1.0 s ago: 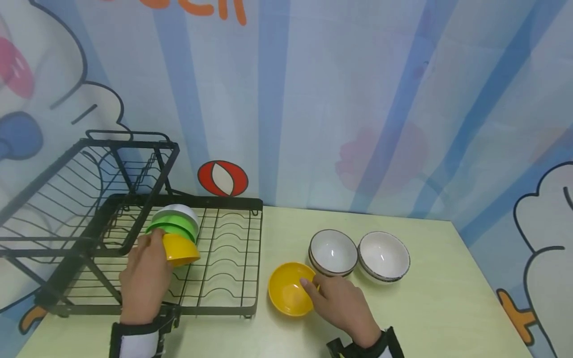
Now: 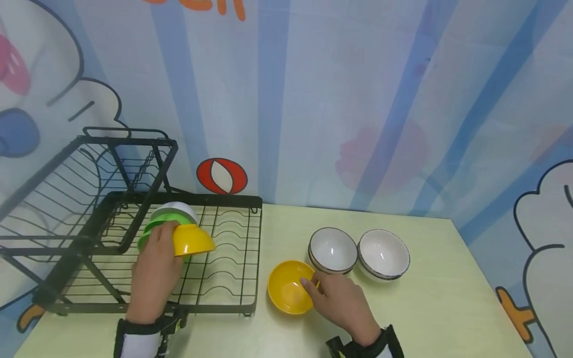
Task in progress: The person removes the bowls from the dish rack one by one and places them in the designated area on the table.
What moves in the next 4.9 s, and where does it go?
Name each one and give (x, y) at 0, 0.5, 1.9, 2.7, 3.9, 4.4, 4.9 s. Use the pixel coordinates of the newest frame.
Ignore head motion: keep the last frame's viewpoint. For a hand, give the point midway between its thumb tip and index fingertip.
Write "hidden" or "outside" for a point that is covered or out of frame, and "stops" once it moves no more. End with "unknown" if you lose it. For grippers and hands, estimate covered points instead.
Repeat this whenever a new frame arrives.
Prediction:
yellow plastic bowl: (192, 241) (197, 240) (232, 244) (252, 248) (272, 259) (276, 263) (279, 263)
left hand: (185, 235) (189, 235) (219, 238) (240, 240) (260, 245) (263, 248) (262, 252)
right hand: (304, 279) (303, 280) (294, 265) (289, 257) (291, 257) (295, 258) (297, 260)

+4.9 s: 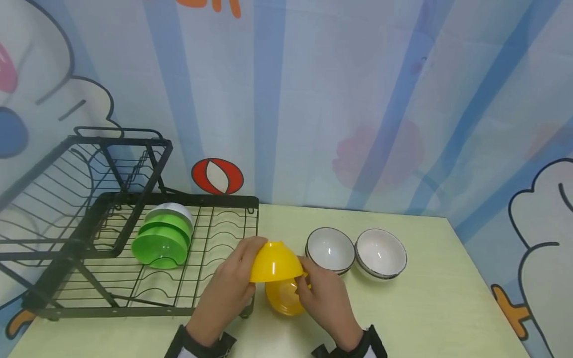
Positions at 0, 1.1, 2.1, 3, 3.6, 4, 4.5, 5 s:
yellow plastic bowl: (276, 264) (283, 266) (283, 274) (284, 284) stops
left hand: (259, 253) (278, 255) (232, 232) (181, 239) (180, 243) (180, 244) (178, 244) (160, 242)
right hand: (294, 261) (303, 264) (304, 271) (306, 275) (310, 268) stops

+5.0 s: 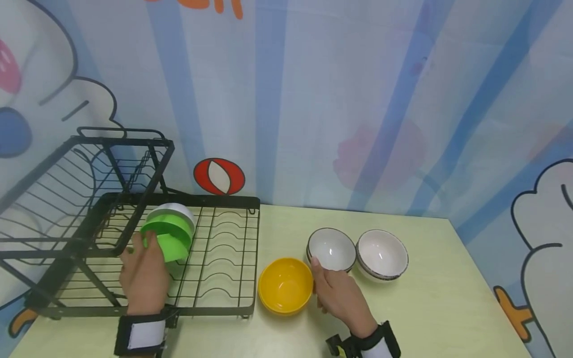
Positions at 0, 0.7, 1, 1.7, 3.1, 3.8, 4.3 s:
green plastic bowl: (167, 247) (173, 239) (180, 240) (195, 237) (222, 240) (233, 240) (248, 245)
left hand: (162, 242) (167, 239) (173, 239) (184, 235) (208, 237) (218, 238) (232, 242)

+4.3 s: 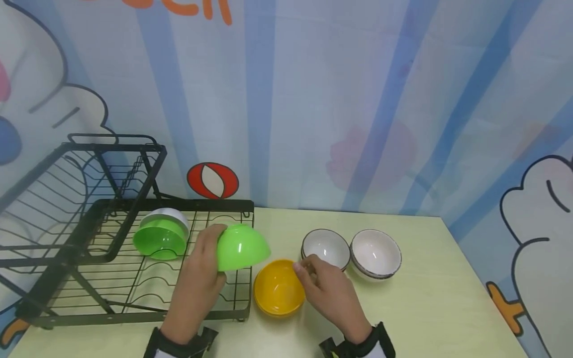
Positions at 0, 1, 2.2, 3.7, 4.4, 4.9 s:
green plastic bowl: (242, 248) (261, 257) (272, 266) (284, 263) (302, 261) (329, 275)
left hand: (226, 245) (243, 249) (258, 254) (263, 256) (278, 259) (273, 254)
right hand: (294, 258) (289, 258) (293, 260) (303, 256) (318, 269) (339, 281)

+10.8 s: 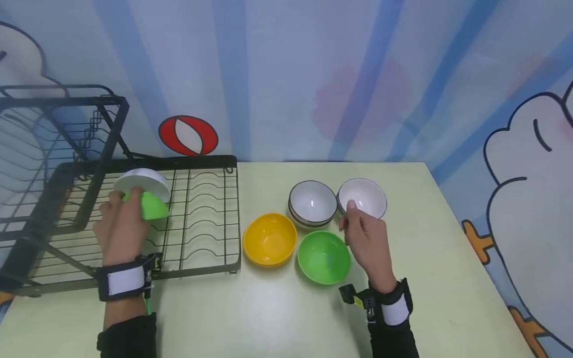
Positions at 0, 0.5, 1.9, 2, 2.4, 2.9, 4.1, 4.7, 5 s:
green plastic bowl: (148, 206) (147, 205) (169, 194) (172, 193) (179, 189) (191, 190) (223, 197) (248, 207) (259, 214)
left hand: (152, 203) (144, 204) (161, 197) (163, 196) (170, 191) (179, 189) (209, 195) (232, 204) (244, 209)
right hand: (341, 214) (341, 214) (342, 214) (342, 214) (338, 214) (336, 215) (330, 217) (316, 221) (302, 229)

